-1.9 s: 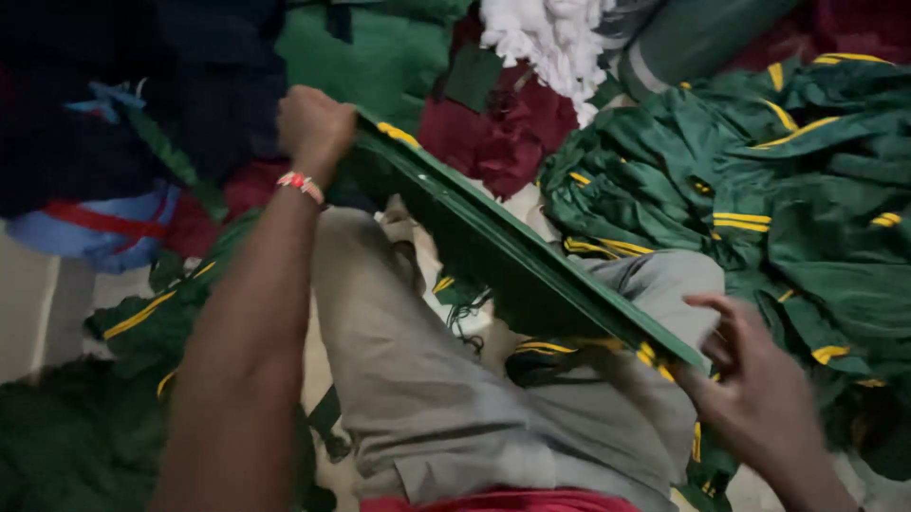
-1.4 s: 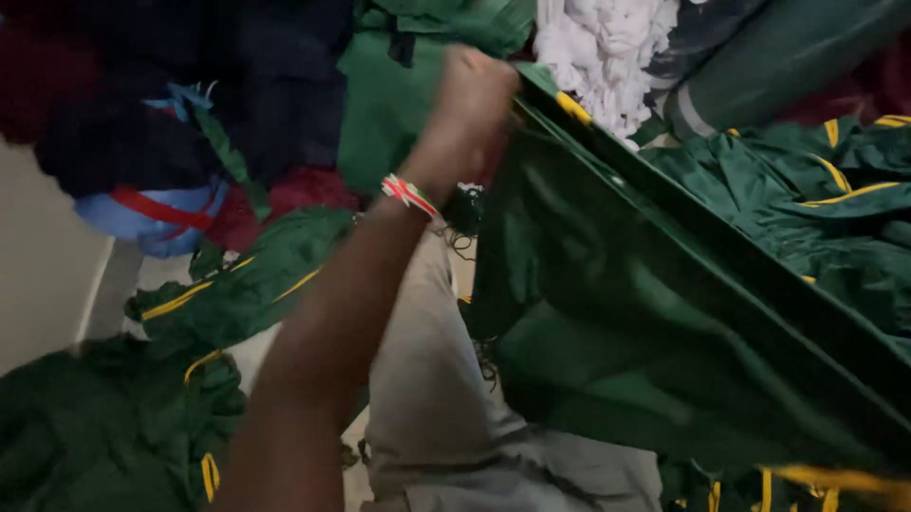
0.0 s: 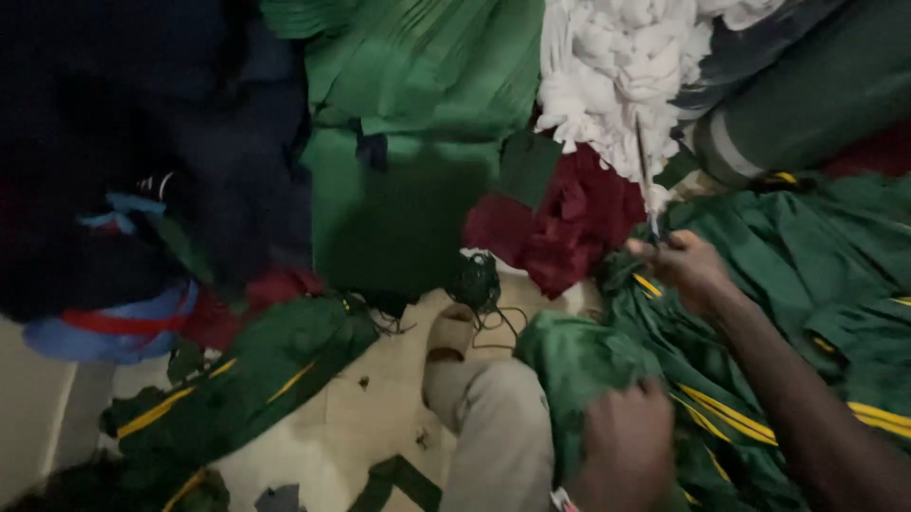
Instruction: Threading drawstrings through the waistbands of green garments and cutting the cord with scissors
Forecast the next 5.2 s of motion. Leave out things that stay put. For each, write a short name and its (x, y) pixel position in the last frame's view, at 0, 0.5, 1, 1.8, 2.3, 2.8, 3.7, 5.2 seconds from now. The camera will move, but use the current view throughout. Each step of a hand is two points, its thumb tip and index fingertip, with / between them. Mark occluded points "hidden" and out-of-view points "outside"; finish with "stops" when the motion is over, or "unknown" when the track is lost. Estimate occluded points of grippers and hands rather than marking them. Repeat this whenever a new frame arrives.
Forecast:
green shorts with yellow stripes: (584, 373) (624, 507) (624, 507) (624, 507) (624, 507) (624, 507) (634, 482) (233, 412)
large metal scissors: (652, 202) outside outside (690, 510) outside hidden hidden hidden
dark green drawstring cord: (481, 292) (481, 292) (481, 292) (481, 292) (481, 292) (481, 292) (481, 292) (477, 323)
left hand: (661, 439)/(647, 394) (624, 406)/(616, 412) (549, 505)/(561, 460) (542, 451)/(505, 418) (568, 459)/(549, 438) (586, 466)/(597, 459) (663, 418)/(667, 401) (621, 456)/(614, 440)
right hand: (631, 246)/(664, 254) outside outside outside outside outside outside (629, 453)/(646, 484)

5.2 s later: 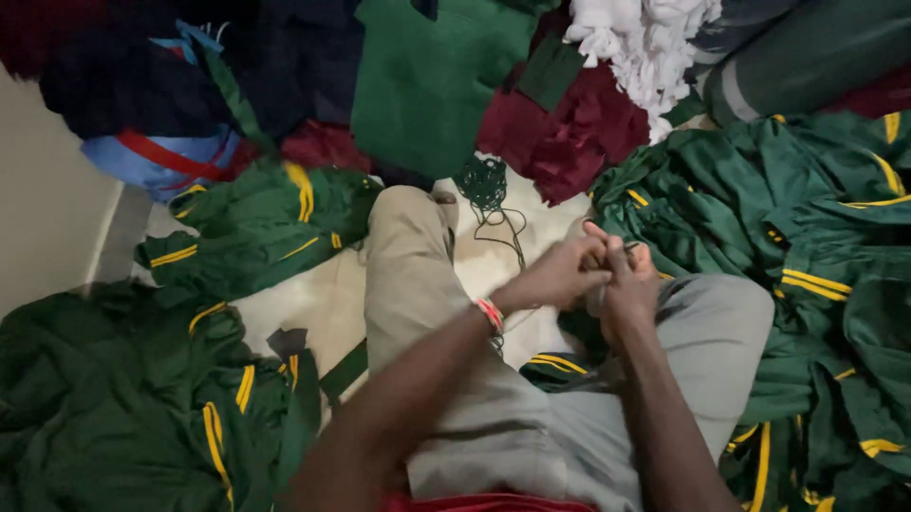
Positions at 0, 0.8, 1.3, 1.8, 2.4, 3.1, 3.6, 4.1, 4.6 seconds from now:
thin metal threading wire: hidden (590, 277) (578, 277) (574, 276) (563, 288) (564, 288) (564, 285) (556, 270) hidden
left hand: (603, 262)/(598, 255) (574, 247)/(559, 229) (578, 247)/(583, 258) (588, 251)/(583, 276) (586, 263)/(582, 281) (579, 265)/(582, 275) (582, 268)/(579, 273) (567, 267)/(572, 256) (597, 262)/(589, 241)
right hand: (611, 235)/(620, 258) (598, 238)/(598, 240) (596, 240)/(594, 237) (587, 245)/(584, 247) (585, 250)/(584, 249) (585, 252)/(584, 252) (586, 254)/(582, 253) (632, 228)/(630, 226) (598, 257)/(592, 269)

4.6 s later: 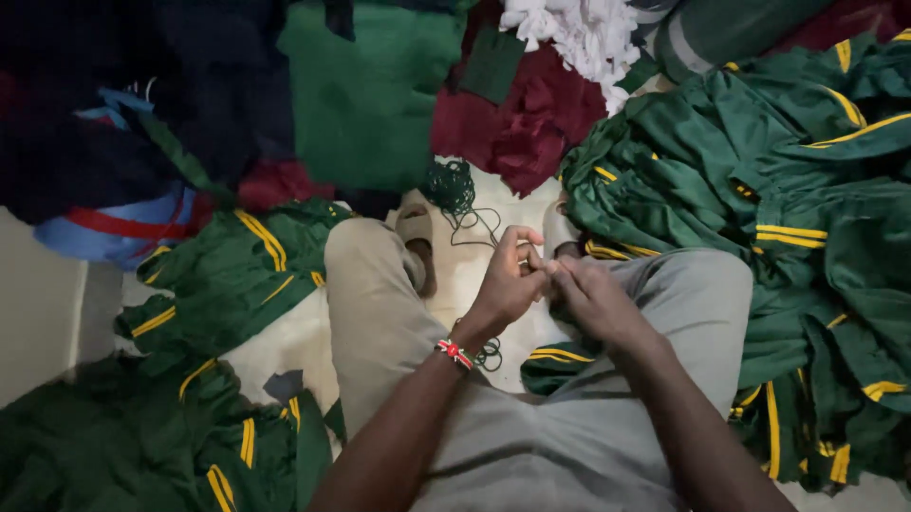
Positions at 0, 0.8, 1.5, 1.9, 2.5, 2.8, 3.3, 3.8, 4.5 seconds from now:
green shorts with yellow stripes: (790, 245) (806, 221) outside (765, 100) (643, 194) (563, 256) (547, 289) (572, 297) (535, 327)
thin metal threading wire: hidden hidden outside outside (818, 197) (631, 135) (620, 166) (722, 150) (601, 256)
dark green drawstring cord: (467, 220) (500, 191) (508, 192) (516, 251) (539, 328) (499, 350) (487, 359) (468, 336) (441, 212)
left hand: (553, 266)/(542, 245) (757, 227)/(762, 221) (808, 129)/(813, 136) (602, 84)/(609, 74) (613, 189)/(599, 123) (507, 214)/(535, 176) (511, 222)/(541, 187) (497, 246)/(529, 212) (565, 290)/(590, 252)
right hand: (550, 263)/(548, 275) (573, 326)/(580, 294) outside outside (686, 205)/(720, 175) (624, 196)/(652, 199) (582, 264)/(658, 232) (694, 189)/(730, 224) (639, 254)/(689, 296)

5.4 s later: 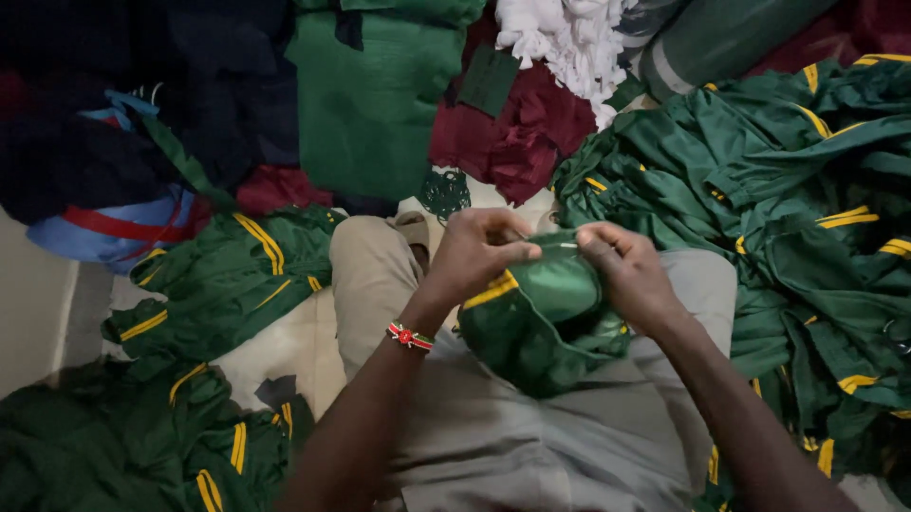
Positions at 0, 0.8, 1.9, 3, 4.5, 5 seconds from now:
green shorts with yellow stripes: (544, 313) (552, 310) (558, 294) (560, 293) (557, 281) (546, 274)
left hand: (542, 255)/(539, 231) (537, 263)/(537, 251) (537, 246)/(499, 260) (537, 257)/(552, 238) (531, 226)/(516, 261) (521, 222)/(500, 262)
right hand: (580, 236)/(566, 239) (608, 237)/(607, 249) (624, 245)/(605, 269) (612, 235)/(609, 238) (651, 242)/(649, 246) (623, 263)/(639, 173)

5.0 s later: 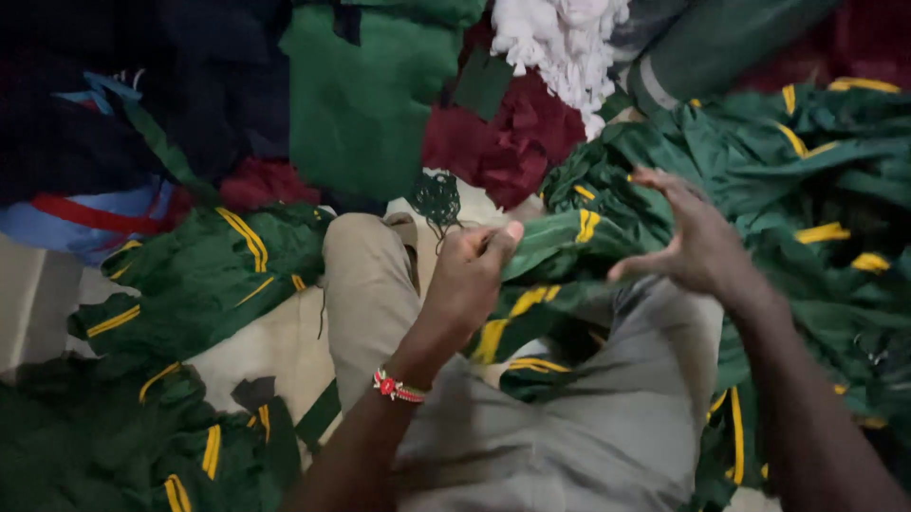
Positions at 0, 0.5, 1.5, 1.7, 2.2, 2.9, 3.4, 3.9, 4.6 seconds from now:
green shorts with yellow stripes: (548, 277) (539, 305) (560, 306) (558, 313) (557, 312) (567, 275) (551, 282) (536, 281) (549, 293)
left hand: (525, 225)/(502, 264) (545, 239)/(545, 230) (517, 271)/(536, 246) (552, 264)/(561, 260) (567, 263)/(551, 281) (535, 238)/(502, 281) (550, 227)/(542, 232) (487, 262)/(503, 241) (535, 266)/(541, 250)
right hand: (618, 268)/(635, 181) (537, 238)/(541, 204) (600, 239)/(612, 235) (600, 245)/(607, 252) (614, 227)/(564, 250) (642, 223)/(646, 218) (587, 203)/(605, 216) (601, 228)/(602, 237) (585, 241)/(590, 243)

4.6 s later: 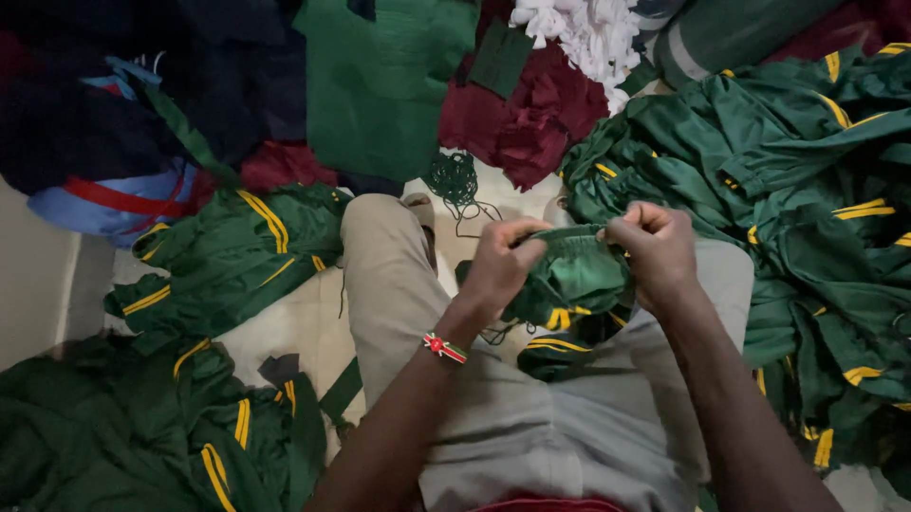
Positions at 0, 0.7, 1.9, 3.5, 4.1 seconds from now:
green shorts with yellow stripes: (567, 282) (571, 281) (566, 274) (435, 230) (554, 269)
dark green drawstring cord: (457, 188) (457, 188) (457, 188) (485, 228) (455, 186)
left hand: (552, 254)/(559, 237) (570, 235)/(578, 229) (594, 256)/(593, 221) (378, 182)/(386, 204) (506, 225)/(518, 208)
right hand: (605, 229)/(610, 230) (600, 233)/(611, 241) (598, 213)/(572, 215) (845, 215)/(834, 220) (609, 221)/(651, 213)

